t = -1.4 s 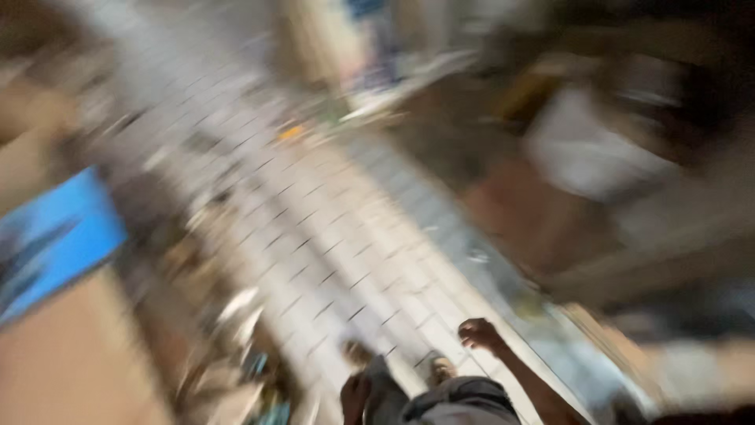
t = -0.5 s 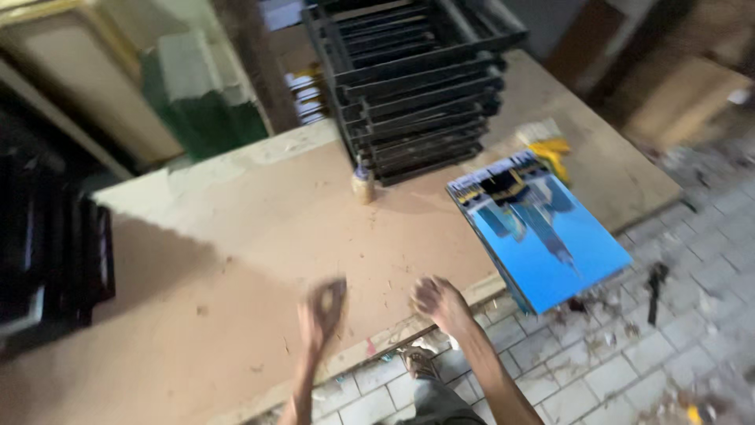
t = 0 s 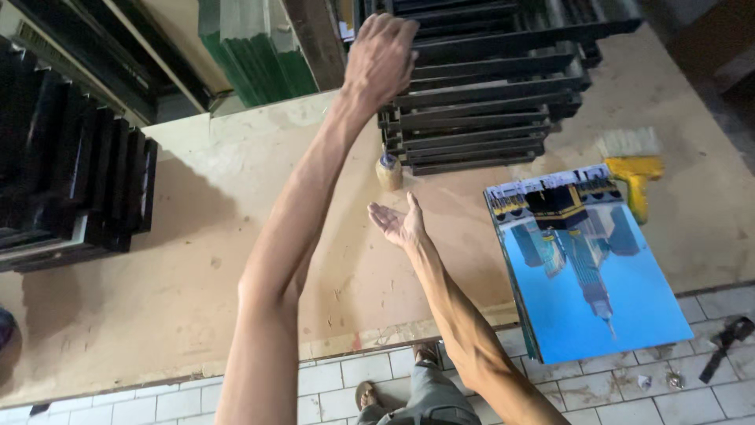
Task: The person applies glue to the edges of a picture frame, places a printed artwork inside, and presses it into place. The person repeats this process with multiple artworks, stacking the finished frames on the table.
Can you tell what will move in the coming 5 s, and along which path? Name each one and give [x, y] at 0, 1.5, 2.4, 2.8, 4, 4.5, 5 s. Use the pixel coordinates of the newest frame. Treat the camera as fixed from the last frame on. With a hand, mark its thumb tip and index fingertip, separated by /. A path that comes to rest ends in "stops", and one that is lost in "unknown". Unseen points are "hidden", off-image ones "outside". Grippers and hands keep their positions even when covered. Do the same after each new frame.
yellowish glue bottle with blue nozzle: [389, 171] [429, 254] [242, 294] [247, 300] [225, 254] [242, 196] [273, 200]
black rectangular picture frame: [495, 9] [302, 269] [286, 276] [292, 276] [299, 274] [284, 265] [217, 263]
left hand: [423, 39]/[424, 7] [271, 344]/[270, 338] [251, 344]/[215, 349] [256, 342]/[222, 348] [262, 344]/[228, 349] [261, 335]/[216, 340] [217, 338]/[173, 345]
right hand: [414, 180]/[371, 197] [436, 270]/[430, 239] [258, 300]/[255, 279] [262, 310]/[260, 286] [244, 264]/[239, 247] [247, 203]/[250, 193] [207, 206]/[214, 193]

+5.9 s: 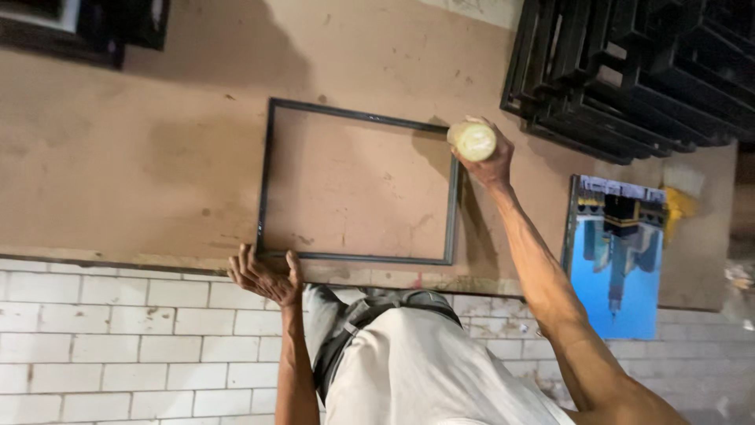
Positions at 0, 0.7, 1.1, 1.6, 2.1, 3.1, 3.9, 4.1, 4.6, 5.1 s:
yellowish glue bottle with blue nozzle: [473, 141] [442, 226] [447, 293] [371, 219] [255, 206] [426, 184] [144, 185] [134, 182] stops
left hand: [289, 249]/[252, 245] [294, 251]/[258, 249] [293, 247]/[259, 244] [311, 247]/[243, 236] [313, 253]/[236, 243] [311, 255]/[247, 246] outside outside [230, 320]/[220, 311] [339, 294]/[340, 278]
right hand: [454, 146]/[472, 120] [434, 236]/[439, 206] [440, 300]/[442, 268] [375, 237]/[371, 207] [255, 221]/[254, 207] [440, 161]/[427, 160] [191, 160]/[140, 215] [227, 225]/[211, 265] [350, 209]/[321, 220] [462, 273]/[448, 288]

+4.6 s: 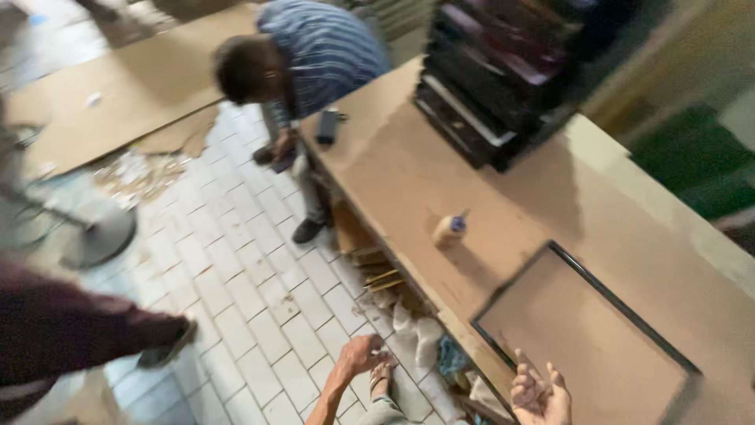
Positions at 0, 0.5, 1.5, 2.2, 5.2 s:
left hand: [389, 355]/[383, 343] [495, 417]/[499, 406] outside outside outside
right hand: [554, 362]/[517, 349] outside outside outside outside

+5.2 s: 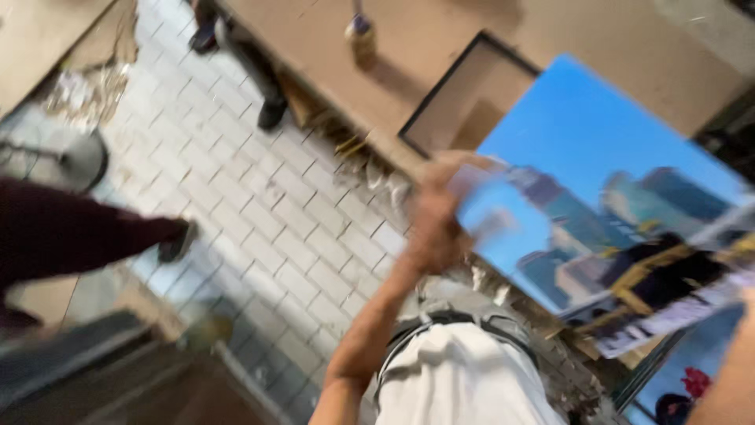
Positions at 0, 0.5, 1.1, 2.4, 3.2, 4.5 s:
black rectangular picture frame: [495, 118] [495, 118] [495, 118] [515, 142] [518, 148] [556, 56]
Mecca clock tower print: [608, 207] [510, 186] [521, 149] [512, 145] [516, 150] [554, 59]
left hand: [496, 225]/[486, 175] [414, 156]/[414, 148] [451, 124]/[436, 97] [418, 161]/[410, 127] [451, 187]/[456, 135] [490, 58]/[466, 25]
right hand: outside [588, 244]/[592, 237] [576, 217]/[601, 208] [567, 221]/[607, 206] [545, 136]/[575, 101] [568, 167]/[596, 156]

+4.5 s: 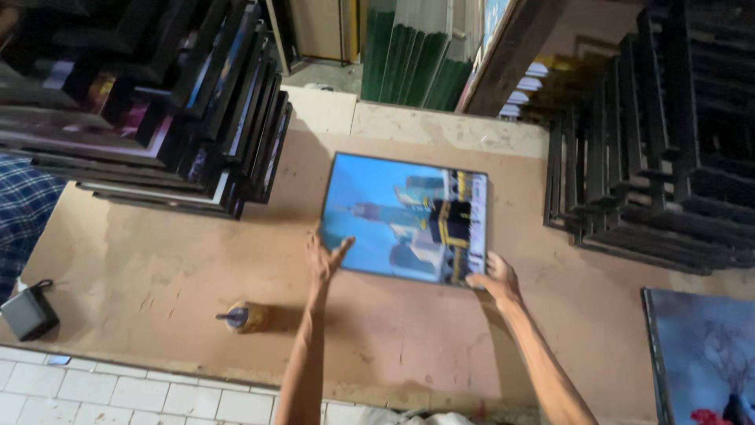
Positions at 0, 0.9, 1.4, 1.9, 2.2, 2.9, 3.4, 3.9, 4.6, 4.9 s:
yellowish glue bottle with blue nozzle: [245, 318] [245, 318] [245, 318] [245, 317] [403, 319] outside outside [744, 403] [458, 348] [424, 344]
black rectangular picture frame: [405, 220] [381, 168] [378, 175] stops
Mecca clock tower print: [405, 220] [381, 168] [378, 175] stops
black rectangular picture frame: hidden hidden hidden hidden outside outside [684, 204] [460, 348] [445, 334] [446, 338]
left hand: [356, 239]/[320, 220] [345, 202]/[301, 174] [372, 304]/[353, 291] [277, 310]/[246, 298] [408, 331]/[389, 296] [718, 192]/outside [551, 258]/[561, 246] [377, 318]/[384, 310] [402, 388]/[359, 369] [402, 383]/[361, 364]
right hand: [470, 278]/[481, 252] [450, 234]/[462, 210] [457, 278]/[463, 260] [398, 353]/[390, 343] [446, 336]/[416, 341] outside/[709, 409] outside outside/[732, 381] [466, 356]/[455, 326] [430, 349]/[425, 320]

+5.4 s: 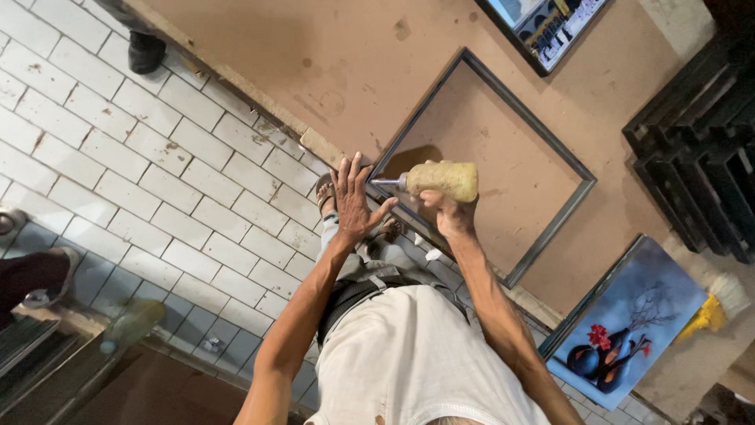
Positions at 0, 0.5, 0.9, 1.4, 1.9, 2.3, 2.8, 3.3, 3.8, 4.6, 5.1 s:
yellowish glue bottle with blue nozzle: [439, 181] [470, 146] [520, 83] [512, 104] [627, 210] [574, 195] [508, 299] [523, 268] [414, 150] [540, 277] [588, 262]
black rectangular picture frame: [481, 169] [484, 166] [486, 168] [486, 168] [484, 179] [477, 180] [478, 178] [485, 186] [492, 187] [485, 189] [479, 182]
left hand: [399, 197]/[370, 162] [395, 202]/[369, 167] [394, 201]/[370, 168] [394, 201]/[367, 168] [381, 200]/[357, 169] [378, 198]/[353, 169] [378, 202]/[351, 173] [387, 212]/[353, 172] [399, 214]/[362, 172] [388, 214]/[356, 174] [382, 204]/[352, 167]
right hand: [428, 196]/[442, 164] [457, 159]/[474, 136] [500, 93]/[513, 76] [491, 107]/[530, 82] [601, 202]/[630, 196] [560, 200]/[589, 183] [487, 299]/[518, 279] [500, 281]/[522, 257] [400, 167]/[410, 143] [525, 284]/[530, 274] [609, 261]/[588, 244]

